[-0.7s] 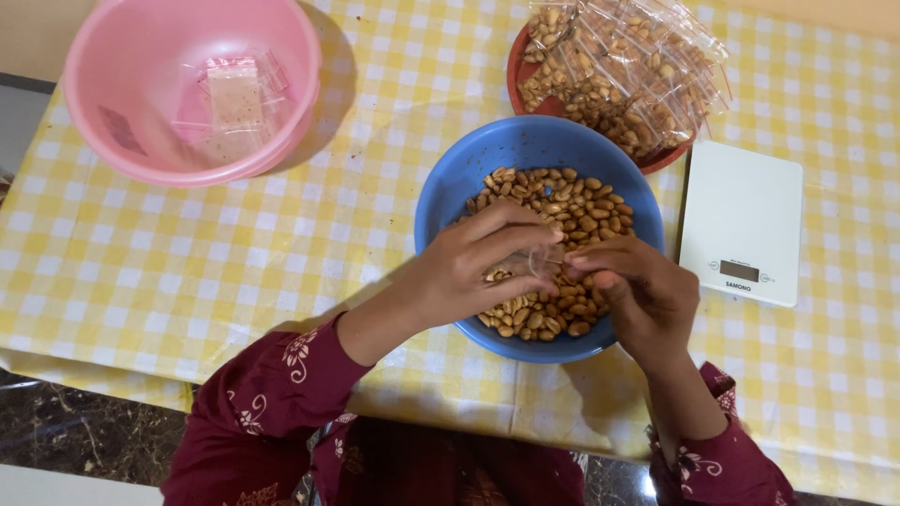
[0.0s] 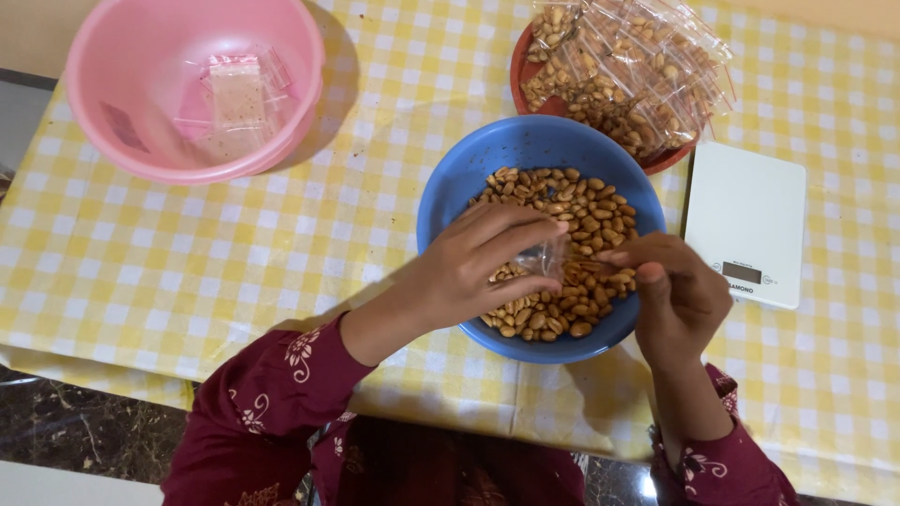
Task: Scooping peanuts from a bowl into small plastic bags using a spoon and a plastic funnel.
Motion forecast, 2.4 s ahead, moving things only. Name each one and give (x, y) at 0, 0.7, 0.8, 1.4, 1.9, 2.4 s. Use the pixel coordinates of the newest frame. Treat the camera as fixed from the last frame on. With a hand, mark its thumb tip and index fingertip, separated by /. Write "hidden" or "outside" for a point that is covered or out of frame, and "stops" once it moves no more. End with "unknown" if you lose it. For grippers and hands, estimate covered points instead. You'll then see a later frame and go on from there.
metal spoon: (591, 264) (618, 227) (618, 214) (573, 252) (601, 242) (589, 241)
small clear plastic bag: (534, 259) (508, 235) (503, 215) (508, 211) (507, 217) (511, 235)
left hand: (556, 284)/(565, 226) (543, 248)/(539, 205) (531, 228)/(522, 186) (536, 229)/(527, 174) (535, 239)/(525, 181) (540, 255)/(536, 197)
right hand: (650, 270)/(614, 265) (719, 247)/(679, 244) (682, 217)/(657, 228) (596, 237)/(596, 241) (649, 216)/(639, 223) (668, 263)/(655, 257)

